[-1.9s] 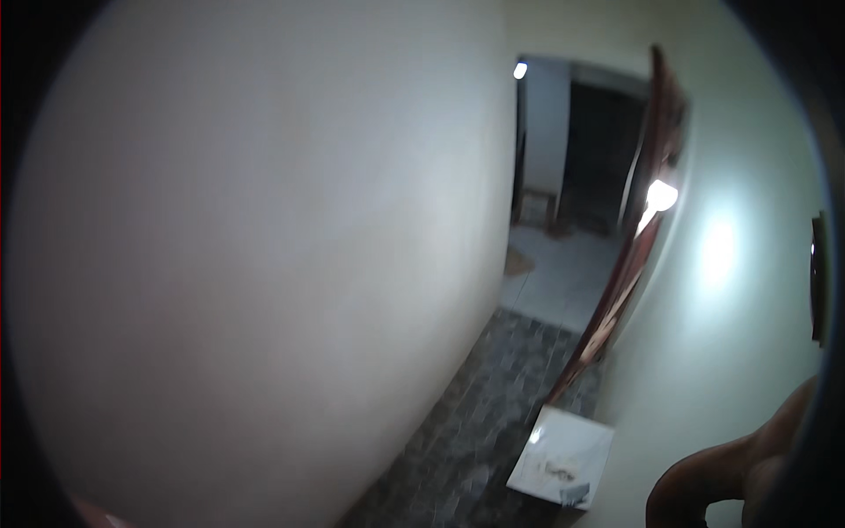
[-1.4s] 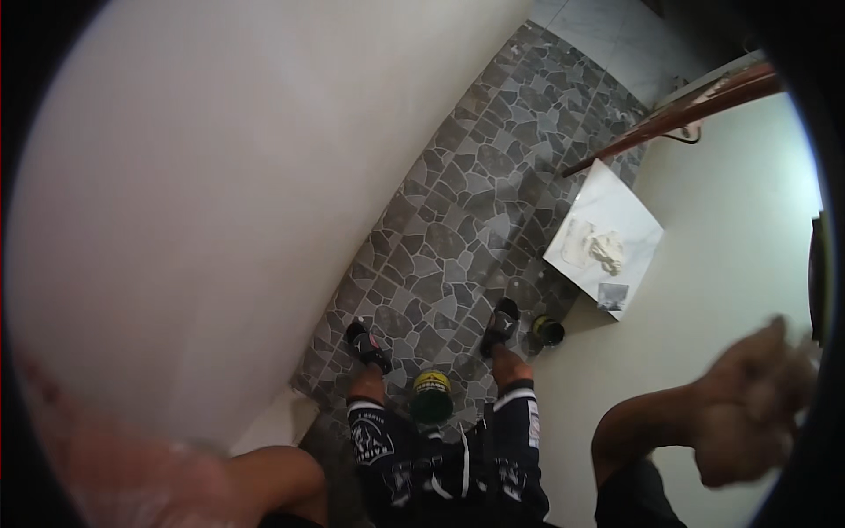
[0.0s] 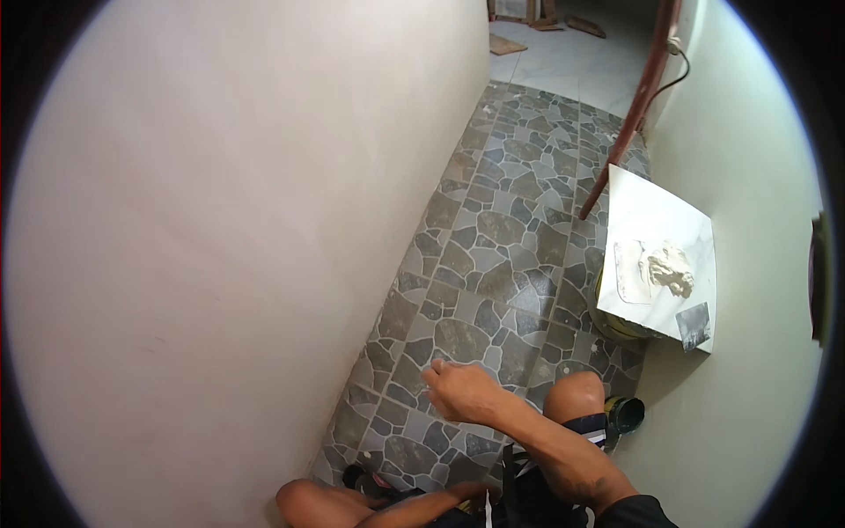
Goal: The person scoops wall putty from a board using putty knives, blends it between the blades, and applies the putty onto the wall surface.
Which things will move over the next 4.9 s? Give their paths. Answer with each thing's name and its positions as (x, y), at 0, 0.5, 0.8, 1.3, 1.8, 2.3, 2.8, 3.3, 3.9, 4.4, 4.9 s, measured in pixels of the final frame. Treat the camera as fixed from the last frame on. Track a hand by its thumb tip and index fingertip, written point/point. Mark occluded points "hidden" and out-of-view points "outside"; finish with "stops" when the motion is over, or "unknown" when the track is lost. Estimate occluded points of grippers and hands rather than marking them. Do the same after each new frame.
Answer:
white square tile board: (659, 257) (659, 257) (659, 257) (659, 257) (666, 245) (669, 238) (671, 234) (671, 232) stops
dark metal putty knife: (693, 326) (693, 326) (693, 326) (694, 303) (694, 299) (699, 297) (703, 296) (707, 289) (709, 283) (713, 285) (721, 291)
left hand: (490, 494)/(489, 491) (481, 453)/(478, 447) (476, 426)/(472, 418) (586, 320)/(573, 314) (604, 257)/(585, 261) (617, 243)/(612, 251) (624, 237)/(630, 243) (627, 232)/(633, 238) (628, 224)/(633, 228) (628, 223)/(628, 230) (657, 243)/(642, 187)
right hand: (429, 395)/(434, 382) (450, 388)/(457, 374) (686, 345)/(677, 327) (700, 313)/(688, 320) (693, 313)/(686, 312) (700, 313)/(694, 310) (705, 312)/(698, 306) (708, 300)/(701, 295) (709, 293)/(703, 288) (714, 294)/(706, 295) (724, 302)/(720, 306)

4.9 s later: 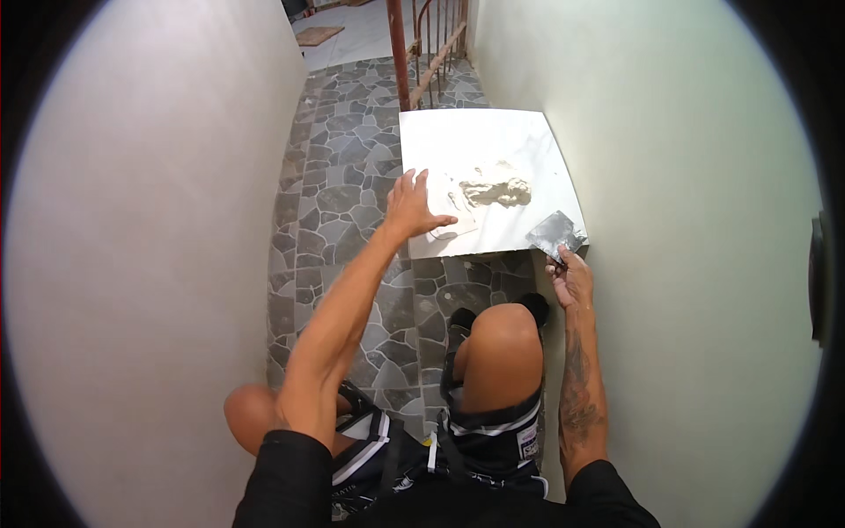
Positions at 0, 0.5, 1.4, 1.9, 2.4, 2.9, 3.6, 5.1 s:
dark metal putty knife: (554, 236) (557, 244) (536, 230) (492, 205) (481, 196) (491, 180) (512, 180) (506, 184)
white putty-coated putty knife: (450, 214) (450, 211) (446, 207) (458, 186) (465, 178) (470, 184) (450, 202) (463, 167)
left hand: (451, 220)/(420, 169) (440, 233)/(431, 168) (435, 201)/(434, 185) (451, 155)/(449, 152) (460, 139)/(453, 137) (467, 146)/(456, 142) (433, 170)/(435, 172) (465, 136)/(447, 133)
right hand: (562, 246)/(560, 250) (567, 263)/(567, 260) (553, 243)/(543, 230) (512, 246)/(510, 219) (501, 241)/(496, 209) (507, 207)/(500, 180) (523, 170)/(518, 172) (534, 213)/(526, 198)

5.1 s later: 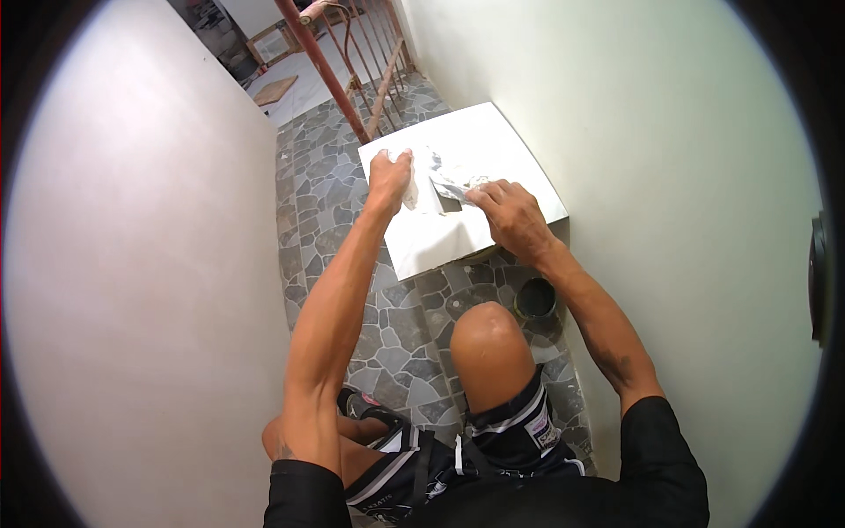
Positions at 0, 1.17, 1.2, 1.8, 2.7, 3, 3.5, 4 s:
dark metal putty knife: (453, 187) (506, 152) (505, 153) (477, 195) (480, 208) (481, 193) (471, 200) (466, 213)
white putty-coated putty knife: (421, 182) (438, 165) (438, 163) (383, 241) (379, 253) stops
left hand: (411, 153)/(398, 155) (437, 162)/(437, 151) (436, 163)/(436, 151) (355, 218)/(363, 214) (352, 237)/(368, 229) (356, 237)/(373, 229) (359, 238)/(375, 230) (363, 238)/(373, 231)
right hand: (490, 205)/(475, 194) (520, 153)/(517, 147) (521, 153)/(520, 146) (493, 203)/(483, 194) (498, 217)/(489, 206) (501, 204)/(493, 192) (482, 213)/(477, 206) (471, 224)/(466, 215)

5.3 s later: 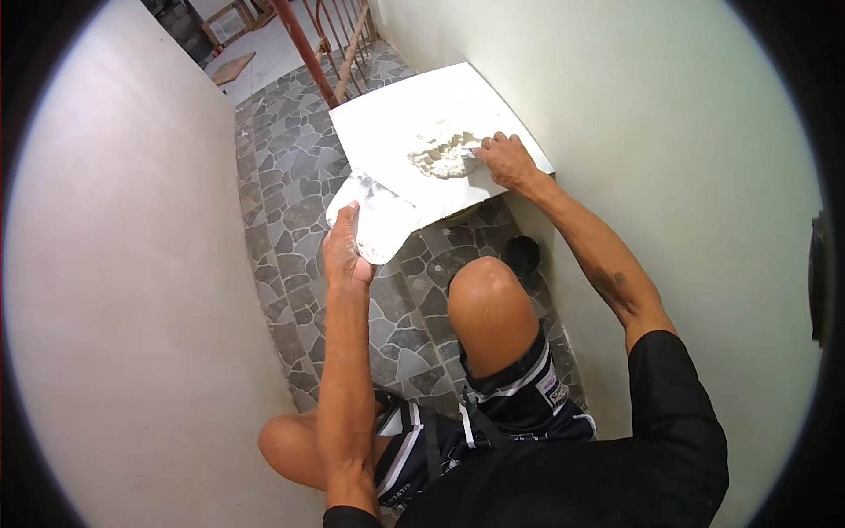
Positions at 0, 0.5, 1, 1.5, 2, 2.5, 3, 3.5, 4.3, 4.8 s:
dark metal putty knife: (471, 153) (456, 153) (443, 160) (434, 161) (438, 167) (441, 174) (441, 159) (447, 182) (467, 151) (461, 157)
white putty-coated putty knife: (372, 218) (374, 219) (374, 213) (372, 213) (374, 214) (376, 212) (377, 212) (377, 212) (378, 205) (340, 256)
left hand: (354, 203)/(362, 197) (359, 210)/(366, 194) (358, 207)/(356, 197) (357, 205)/(351, 196) (358, 206)/(354, 197) (361, 204)/(355, 196) (362, 206)/(354, 197) (363, 202)/(356, 195) (355, 199)/(347, 192) (317, 253)/(312, 245)
right hand: (492, 155)/(482, 151) (477, 154)/(473, 152) (459, 163)/(458, 162) (447, 169)/(445, 167) (451, 173)/(450, 170) (458, 179)/(449, 173) (451, 166)/(446, 161) (459, 185)/(456, 180) (476, 148)/(456, 141) (467, 147)/(460, 143)

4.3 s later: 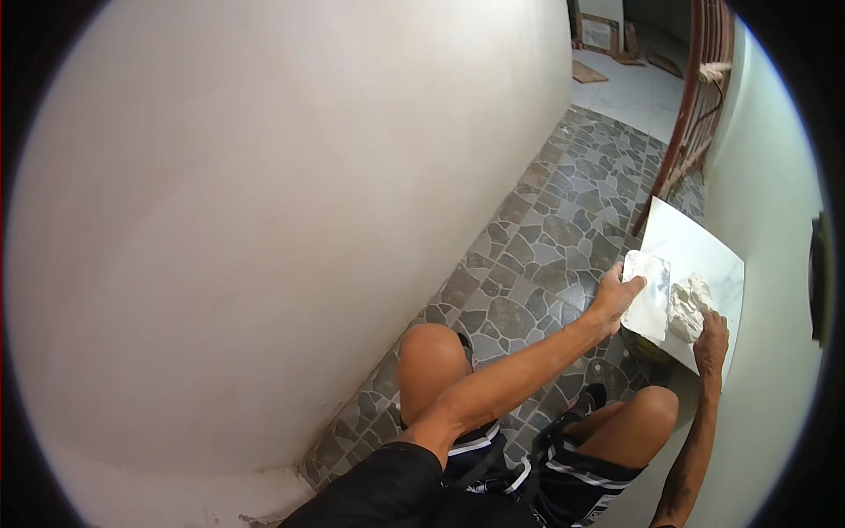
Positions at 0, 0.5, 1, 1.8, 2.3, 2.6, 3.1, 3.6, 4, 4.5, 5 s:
dark metal putty knife: (701, 323) (698, 323) (697, 373) (685, 342) (704, 328) (735, 319) (728, 329) (731, 348) (737, 347) (708, 329) (660, 278)
white putty-coated putty knife: (647, 296) (605, 296) (635, 309) (656, 309) (672, 297) (689, 304) (703, 302) (697, 301) (682, 304) (675, 287) (549, 323)
left hand: (644, 277)/(638, 266) (600, 279)/(597, 269) (640, 293)/(634, 280) (665, 286)/(659, 281) (671, 279)/(669, 276) (689, 286)/(688, 285) (709, 278)/(712, 283) (699, 268)/(702, 271) (682, 272)/(686, 278) (667, 259)/(677, 266) (533, 303)/(548, 289)
right hand: (707, 327)/(703, 310) (707, 322)/(704, 314) (709, 370)/(706, 367) (698, 341)/(694, 339) (715, 333)/(712, 324) (732, 335)/(738, 321) (724, 355)/(734, 335) (728, 372)/(734, 353) (736, 363)/(740, 349) (705, 351)/(714, 335) (679, 293)/(673, 274)

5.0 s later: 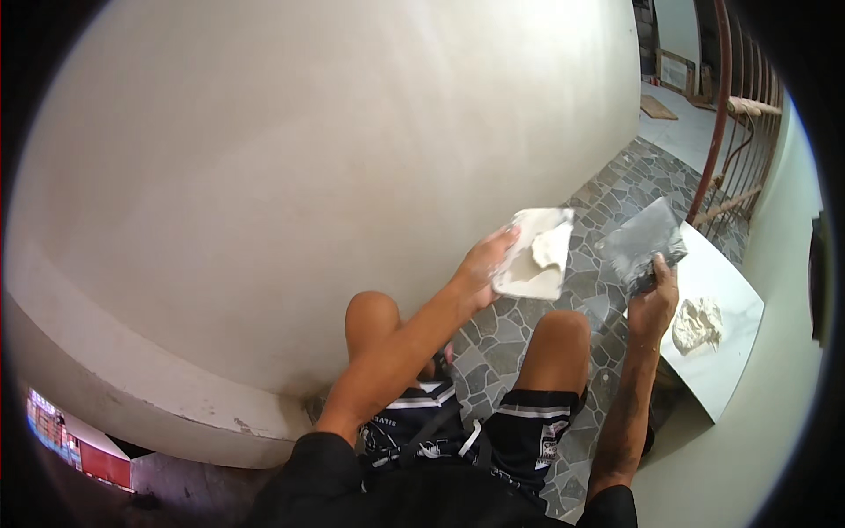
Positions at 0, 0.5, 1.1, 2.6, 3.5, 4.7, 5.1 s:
dark metal putty knife: (643, 244) (451, 217) (384, 230) (402, 254) (386, 247) (399, 37) (385, 19)
white putty-coated putty knife: (535, 252) (397, 269) (371, 264) (365, 256) (355, 265) (374, 277) (358, 293)
left hand: (520, 228)/(538, 228) (379, 254)/(399, 253) (356, 247)/(376, 242) (349, 240)/(365, 233) (338, 250)/(358, 247) (359, 263)/(378, 260) (343, 279)/(360, 275)
right hand: (661, 258)/(658, 244) (480, 239)/(467, 219) (415, 244)/(376, 230) (405, 241)/(404, 247) (421, 256)/(377, 246) (407, 41)/(413, 39) (393, 25)/(391, 15)

